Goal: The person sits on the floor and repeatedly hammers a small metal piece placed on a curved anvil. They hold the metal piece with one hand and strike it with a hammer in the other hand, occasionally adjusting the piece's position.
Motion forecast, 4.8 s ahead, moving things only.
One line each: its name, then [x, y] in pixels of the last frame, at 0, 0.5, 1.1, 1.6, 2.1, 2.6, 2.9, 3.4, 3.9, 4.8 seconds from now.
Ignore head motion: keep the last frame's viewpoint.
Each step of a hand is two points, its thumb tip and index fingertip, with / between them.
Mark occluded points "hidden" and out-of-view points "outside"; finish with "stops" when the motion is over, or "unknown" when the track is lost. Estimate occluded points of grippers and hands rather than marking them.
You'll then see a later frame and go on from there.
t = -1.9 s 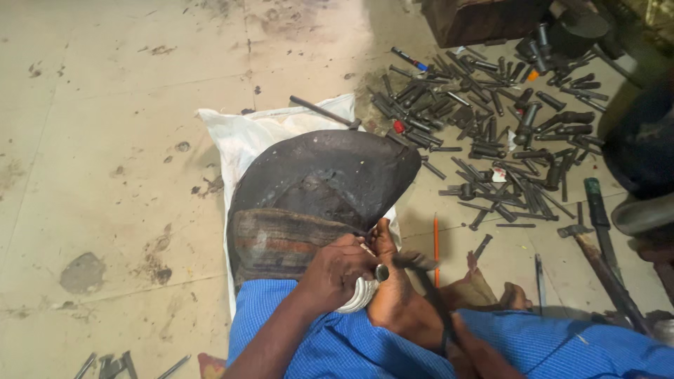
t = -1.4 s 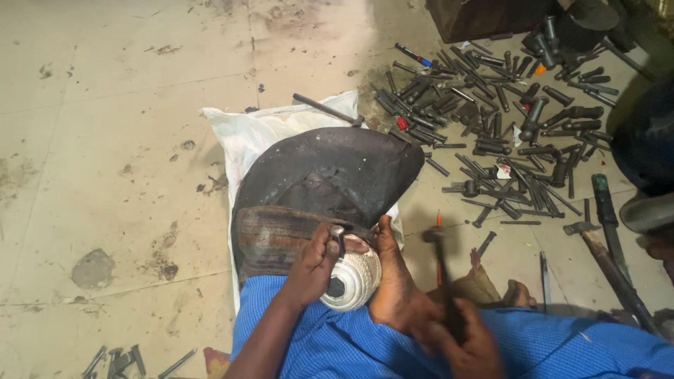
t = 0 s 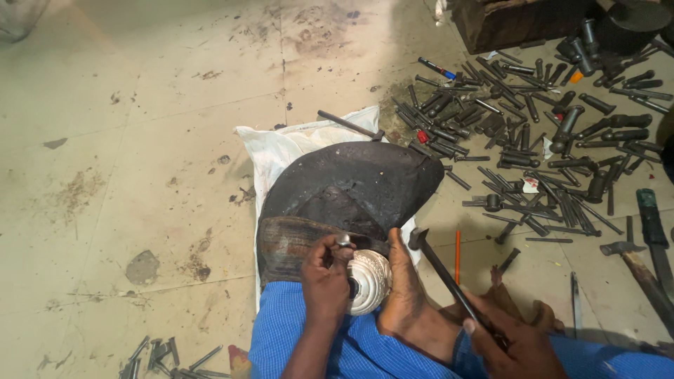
small dark-handled hammer: [448, 279] [555, 182] [430, 271] [506, 263] [478, 276] [429, 304] [436, 306] [446, 315] [524, 330] [433, 281]
short steel punch: [343, 245] [351, 249] [362, 251] [372, 253] [376, 258] [382, 263] [386, 268] [392, 276] [350, 242] [367, 250]
left hand: [351, 247]/[346, 241] [355, 252]/[352, 242] [362, 251]/[360, 242] [365, 253]/[368, 244] [377, 255]/[378, 249] [374, 265]/[386, 257] [383, 268]/[390, 263] [380, 271]/[388, 275] [347, 249]/[354, 239] [364, 251]/[365, 243]
right hand: [474, 325]/[470, 290] [515, 293]/[522, 242] [468, 317]/[470, 278] [450, 329]/[455, 293] [444, 330]/[451, 291] [459, 344]/[468, 304] [467, 347]/[481, 308] [491, 361]/[513, 325] [506, 370]/[535, 327] [459, 300]/[458, 255]

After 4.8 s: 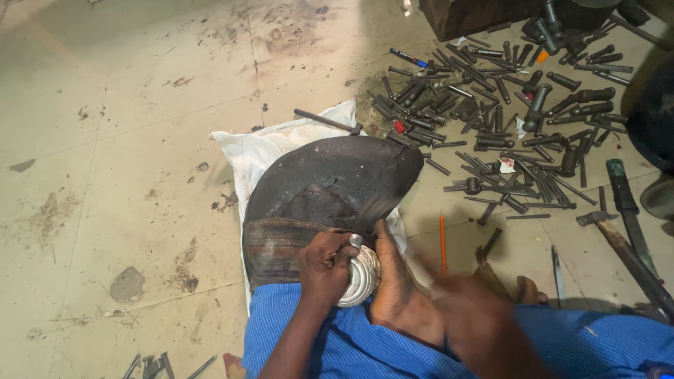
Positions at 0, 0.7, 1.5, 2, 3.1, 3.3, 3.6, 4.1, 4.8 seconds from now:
small dark-handled hammer: [419, 268] [436, 270] [375, 230] [444, 259] [409, 261] [486, 239] [499, 247] [462, 276] [444, 298]
short steel punch: [354, 244] [349, 242] [306, 260] [331, 234] [358, 242] [363, 243] [369, 246] [378, 253] [389, 266]
left hand: [352, 246]/[351, 237] [345, 247]/[347, 242] [305, 255]/[314, 248] [333, 235]/[329, 229] [352, 243]/[356, 234] [360, 242]/[359, 235] [365, 248]/[368, 239] [374, 253]/[381, 243] [375, 265]/[386, 263]
right hand: [446, 284]/[441, 240] [445, 307]/[446, 285] [358, 254]/[364, 230] [457, 295]/[452, 278] [463, 293]/[458, 254] [476, 288]/[480, 259] [482, 296]/[486, 283] [375, 206]/[344, 220] [496, 305]/[482, 329]

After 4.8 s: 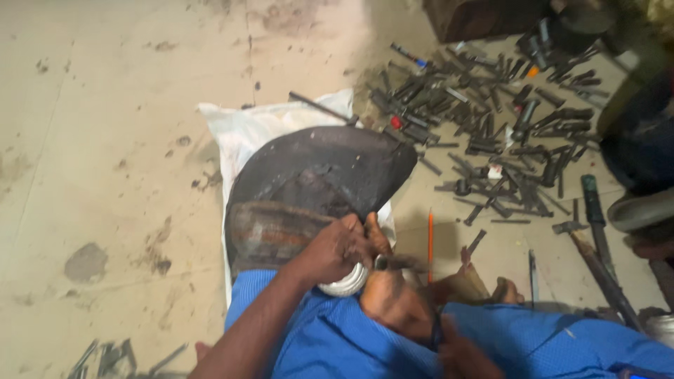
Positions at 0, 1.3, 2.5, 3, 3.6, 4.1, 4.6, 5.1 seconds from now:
small dark-handled hammer: [427, 295] [465, 291] [446, 281] [439, 279] [435, 275] [440, 275] [444, 273] [448, 271]
short steel punch: [375, 260] [253, 248] [258, 249] hidden hidden hidden hidden hidden
embossed silver vessel: [344, 272] [344, 272] [344, 272] [341, 258] [329, 247] [328, 252] [331, 269] [333, 271]
left hand: [361, 258]/[373, 257] [258, 247]/[264, 236] [272, 234]/[269, 227] [359, 287]/[325, 236] [328, 260]/[304, 206] [329, 271]/[307, 214] [342, 308]/[307, 247] [349, 314]/[303, 258]
right hand: [478, 304]/[459, 326] [478, 336]/[477, 308] [445, 308]/[453, 278] [433, 308]/[445, 274] [425, 287]/[430, 259] [376, 210]/[335, 213] [381, 216]/[347, 219] [382, 216]/[355, 210]

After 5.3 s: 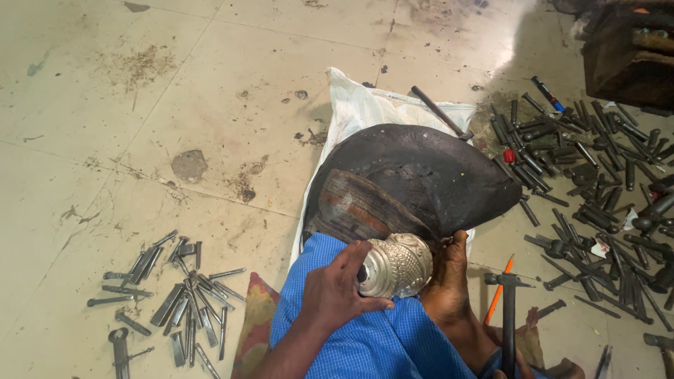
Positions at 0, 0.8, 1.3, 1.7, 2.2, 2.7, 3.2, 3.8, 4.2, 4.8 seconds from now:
small dark-handled hammer: [509, 321] [498, 321] [489, 306] [497, 301] [478, 289] [518, 271] [460, 291] [511, 335] [450, 327] [459, 330]
short steel punch: hidden [345, 285] [361, 230] [382, 233] [378, 239] [383, 246] [389, 253] [399, 264] [403, 269] [408, 280]
left hand: [391, 313]/[366, 242] [380, 289]/[346, 251] [358, 235]/[362, 217] [387, 234]/[389, 227] [380, 241]/[382, 235] [382, 249]/[386, 238] [384, 253]/[392, 246] [394, 263]/[399, 254] [389, 264]/[405, 258] [400, 277]/[407, 272]
right hand: [462, 239]/[435, 219] [444, 241]/[430, 216] [481, 334]/[481, 298] [483, 342]/[486, 301] [490, 355]/[499, 320] [498, 364]/[506, 321] [479, 368]/[489, 333] outside/[493, 357] outside/[497, 370] outside/[484, 362]

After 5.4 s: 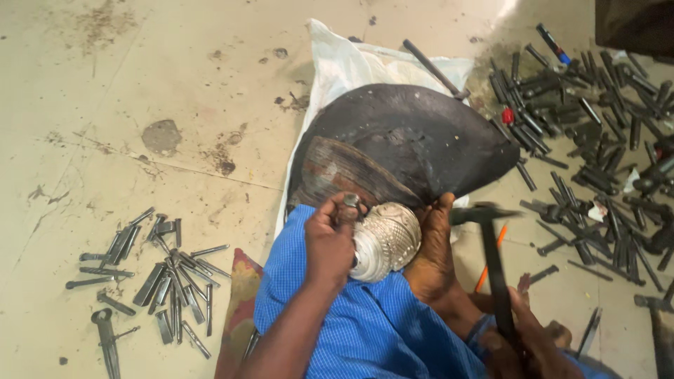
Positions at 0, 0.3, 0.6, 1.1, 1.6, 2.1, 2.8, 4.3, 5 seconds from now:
small dark-handled hammer: [496, 272] [487, 245] [518, 147] [439, 213] [480, 210] [471, 244] [453, 256] [459, 297] [471, 255]
short steel punch: [351, 206] [357, 206] [363, 205] [369, 206] [376, 209] [378, 213] [389, 222] [400, 244] [370, 223]
left hand: [358, 207]/[358, 197] [363, 208]/[364, 200] [364, 208]/[365, 196] [368, 211]/[372, 197] [369, 215]/[377, 199] [370, 218]/[379, 204] [379, 221]/[386, 213] [386, 245]/[401, 237] [372, 219]/[377, 216]
right hand: [491, 335]/[502, 295] [506, 293]/[513, 252] [553, 238]/[557, 189] [481, 252]/[462, 202] [517, 268]/[515, 225] [498, 288]/[493, 241] [449, 210]/[417, 203] [479, 362]/[489, 338] [442, 290]/[447, 280]

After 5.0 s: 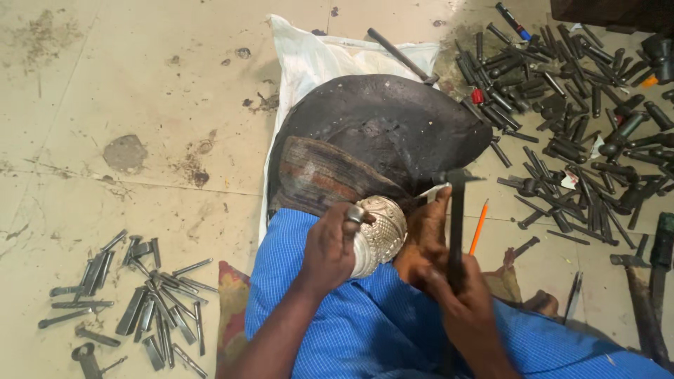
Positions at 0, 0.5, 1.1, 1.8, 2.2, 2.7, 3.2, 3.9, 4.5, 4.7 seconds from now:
small dark-handled hammer: [456, 237] [419, 205] [450, 234] [507, 209] [478, 213] [450, 238] [488, 239] [553, 265] [504, 281] [435, 282]
short steel punch: [354, 218] [312, 194] [332, 212] [354, 211] [357, 214] [363, 215] [369, 218] [377, 225] [384, 236] [383, 241]
left hand: [356, 214]/[360, 210] [311, 194]/[314, 193] [335, 210]/[338, 201] [353, 212]/[351, 202] [348, 214]/[355, 203] [354, 217]/[360, 207] [358, 220]/[365, 210] [368, 222]/[371, 215] [372, 231]/[379, 224] [377, 236]/[382, 230]
right hand: [432, 275]/[435, 264] [398, 230]/[432, 188] [462, 276]/[462, 258] [524, 279]/[537, 246] [488, 286]/[493, 236] [461, 311]/[468, 257] [476, 277]/[478, 229] [422, 188]/[380, 195] [449, 221]/[404, 214] [485, 303]/[454, 272]

